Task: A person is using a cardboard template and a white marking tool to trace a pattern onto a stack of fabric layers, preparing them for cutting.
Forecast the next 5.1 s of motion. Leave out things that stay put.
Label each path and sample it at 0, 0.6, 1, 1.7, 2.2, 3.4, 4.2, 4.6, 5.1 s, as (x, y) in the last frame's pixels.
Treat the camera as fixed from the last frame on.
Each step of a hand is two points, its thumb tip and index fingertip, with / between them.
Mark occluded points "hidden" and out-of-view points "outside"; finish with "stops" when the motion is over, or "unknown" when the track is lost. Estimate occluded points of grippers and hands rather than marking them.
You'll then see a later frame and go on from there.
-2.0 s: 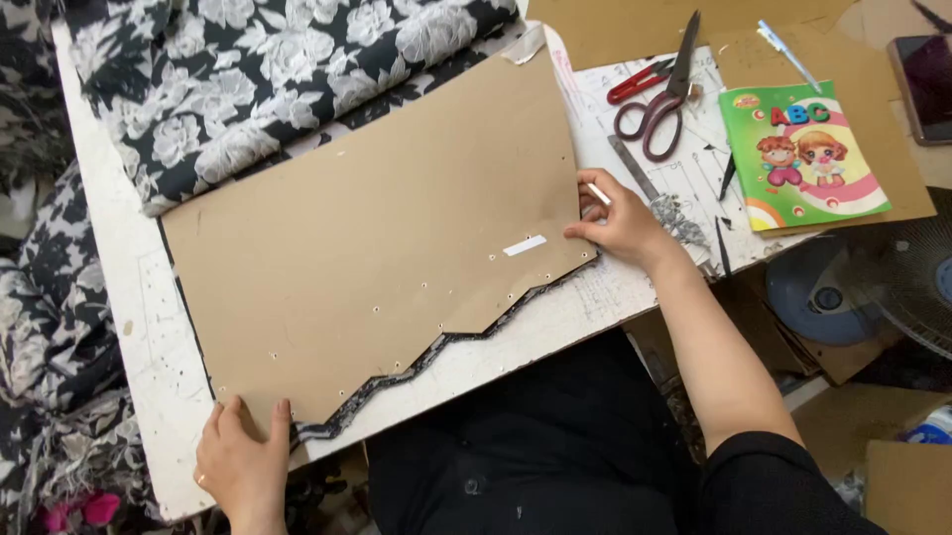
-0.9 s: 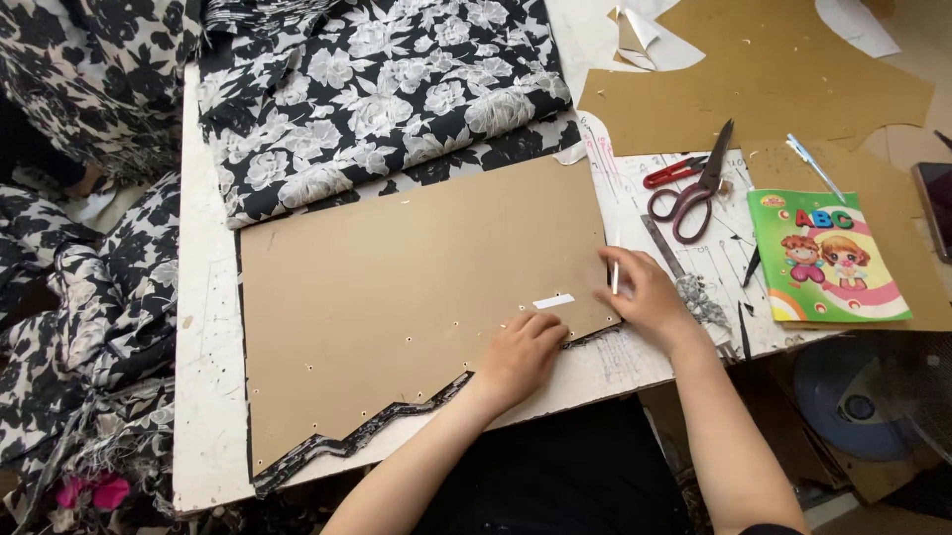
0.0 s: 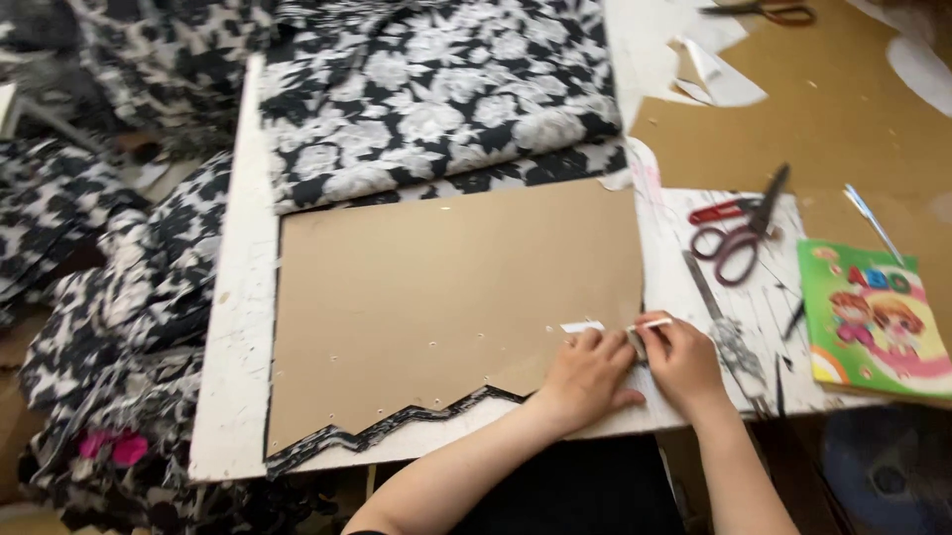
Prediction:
thin white marking pen: (650, 324) (672, 308) (640, 309) (615, 298) (632, 316) (622, 301) (596, 304) (570, 315) (513, 320)
left hand: (642, 398)/(625, 352) (570, 355)/(563, 356) (563, 356)/(562, 360) (564, 355)/(562, 359) (565, 358)/(564, 358) (507, 378)/(516, 337) (309, 384)/(311, 369) (501, 380)/(502, 367) (496, 381)/(500, 370)
right hand: (640, 327)/(636, 326) (655, 310)/(658, 306) (626, 309)/(627, 310) (602, 302)/(603, 300) (617, 317)/(617, 316) (609, 307)/(614, 310) (590, 310)/(590, 305) (562, 321)/(560, 319) (509, 325)/(507, 322)

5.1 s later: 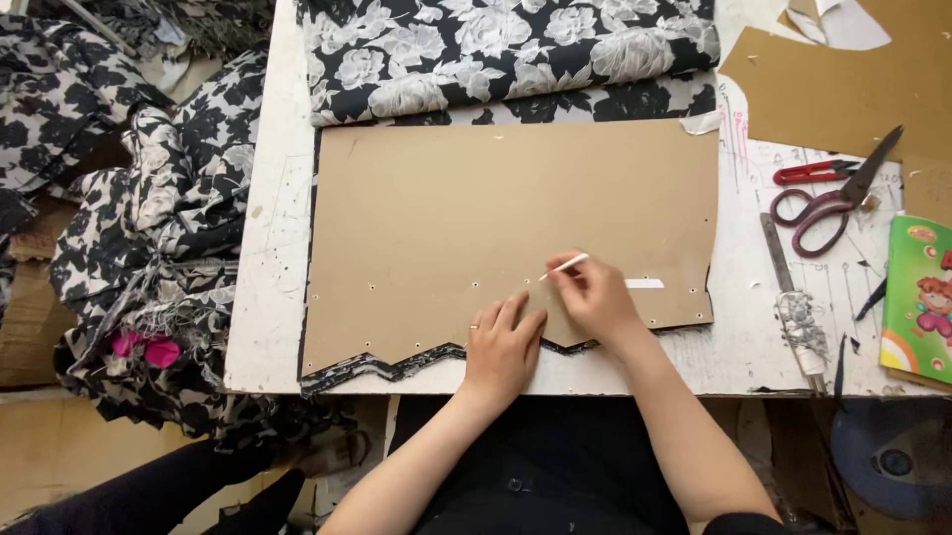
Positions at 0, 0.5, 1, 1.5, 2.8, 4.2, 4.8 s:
thin white marking pen: (564, 266) (532, 265) (480, 273) (384, 264) (308, 333) (369, 327) (373, 329)
left hand: (538, 327)/(543, 317) (533, 328)/(535, 318) (471, 318)/(477, 298) (368, 346)/(369, 330) (397, 366)/(370, 341) (356, 350)/(339, 350) (354, 350)/(356, 349)
right hand: (559, 271)/(557, 268) (514, 273)/(529, 278) (476, 283)/(478, 280) (380, 277)/(375, 270) (307, 343)/(301, 341) (368, 339)/(365, 337) (370, 341)/(362, 338)

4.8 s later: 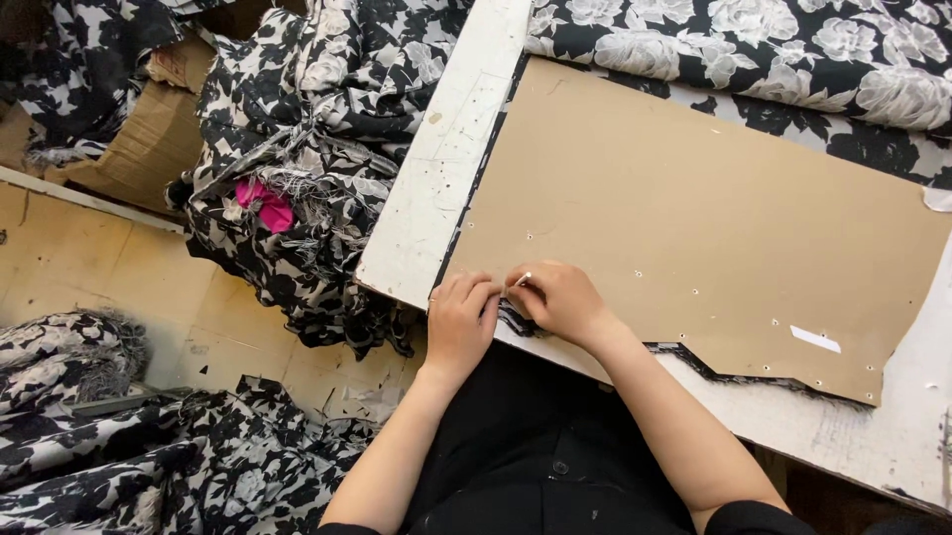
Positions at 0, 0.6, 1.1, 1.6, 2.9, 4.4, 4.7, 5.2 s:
thin white marking pen: (521, 281) (584, 289) (610, 293) (645, 323) (737, 343) (906, 398) (917, 415) (919, 389)
left hand: (492, 294)/(496, 293) (540, 333)/(537, 312) (558, 340)/(557, 319) (622, 381)/(626, 345) (687, 400)/(691, 352) (794, 449)/(811, 394) (838, 468)/(857, 407) (831, 446)/(848, 400)
right hand: (513, 291)/(507, 285) (577, 301)/(572, 289) (592, 302)/(592, 305) (638, 331)/(632, 322) (716, 338)/(724, 347) (868, 387)/(871, 394) (895, 407)/(895, 402) (919, 375)/(913, 352)

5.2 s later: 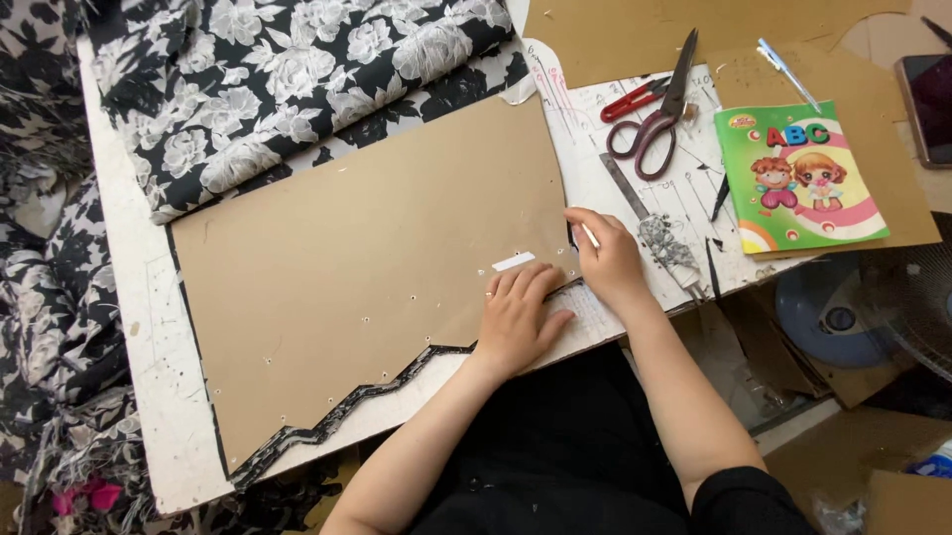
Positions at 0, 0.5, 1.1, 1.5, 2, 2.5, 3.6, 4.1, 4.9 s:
brown cardboard template with zigzag edge: (379, 270) (366, 275) (376, 275) (376, 275) (376, 275) (375, 274) (441, 48) (447, 24) (376, 181)
thin white marking pen: (589, 235) (538, 227) (597, 197) (583, 235) (599, 212) (567, 218) hidden hidden hidden
black and white floral fabric layer: (399, 120) (399, 120) (399, 120) (399, 120) (399, 120) (399, 120) (393, 263) (217, 120) hidden
left hand: (576, 321)/(563, 278) (506, 281)/(495, 244) (534, 285)/(544, 264) (537, 300)/(555, 263) (537, 300)/(555, 264) (522, 281)/(504, 235) (329, 336)/(327, 349) (303, 154)/(223, 111) (47, 443)/(146, 359)
right hand: (580, 226)/(566, 213) (513, 238)/(519, 228) (589, 211)/(578, 188) (572, 240)/(569, 235) (571, 224)/(568, 226) (529, 225)/(535, 202) (614, 163)/(620, 148) (623, 162)/(628, 153) (598, 178)/(593, 143)

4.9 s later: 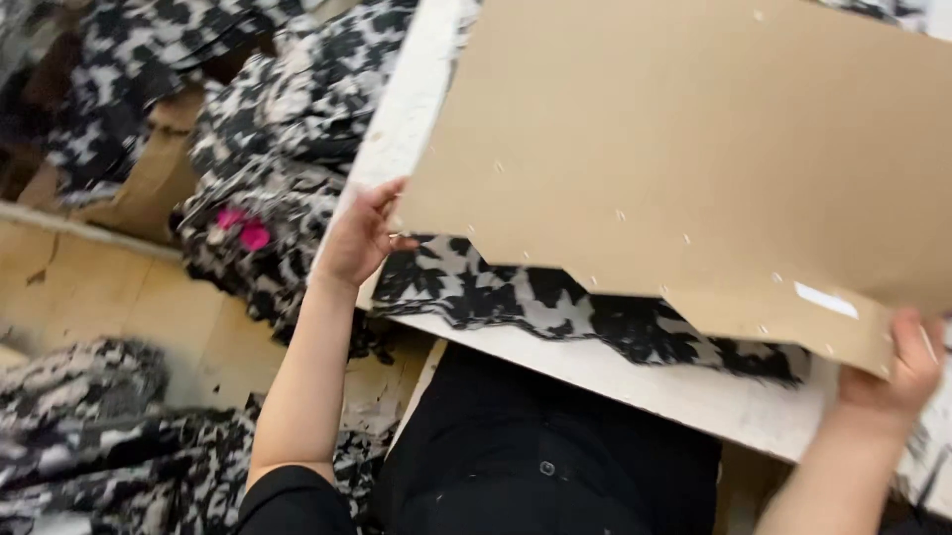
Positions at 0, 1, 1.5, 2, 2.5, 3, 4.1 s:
brown cardboard template with zigzag edge: (692, 163) (648, 219) (657, 219) (660, 220) (617, 219) (625, 223) (625, 225)
thin white marking pen: hidden hidden hidden hidden hidden (870, 339) (831, 344)
left hand: (327, 183)/(404, 171) (384, 265)/(381, 266) (387, 291)/(385, 291) (373, 281)/(373, 276) (390, 281)/(382, 281) (395, 287)/(407, 272) (383, 292)/(395, 283)
right hand: (896, 312)/(923, 277) (848, 308)/(809, 286) (868, 336)/(845, 315) (873, 351)/(888, 330) (842, 320)/(824, 330) (837, 331)/(871, 305) (789, 342)/(837, 317)

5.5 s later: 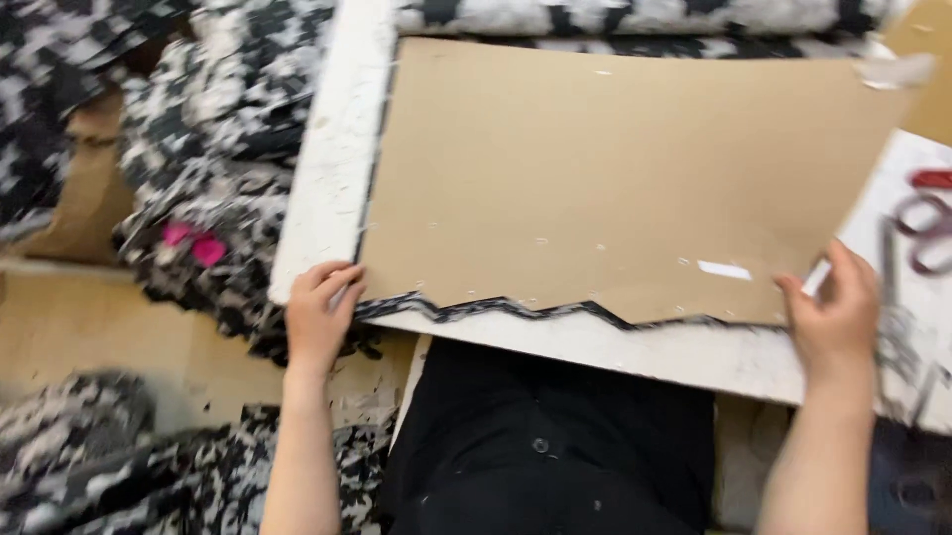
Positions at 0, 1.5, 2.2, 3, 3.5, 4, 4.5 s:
thin white marking pen: (815, 276) (802, 323) (806, 290) (739, 259) (697, 256) (622, 240) (575, 231)
left hand: (362, 284)/(362, 270) (748, 374)/(756, 329) (745, 374)/(755, 325) (678, 310)/(676, 292) (659, 299)/(668, 278) (572, 279)/(585, 265) (521, 279)/(537, 258)
right hand: (781, 277)/(821, 246) (786, 318)/(788, 319) (784, 286)/(795, 295) (716, 257)/(720, 259) (681, 258)/(696, 267) (610, 248)/(608, 238) (569, 238)/(566, 230)

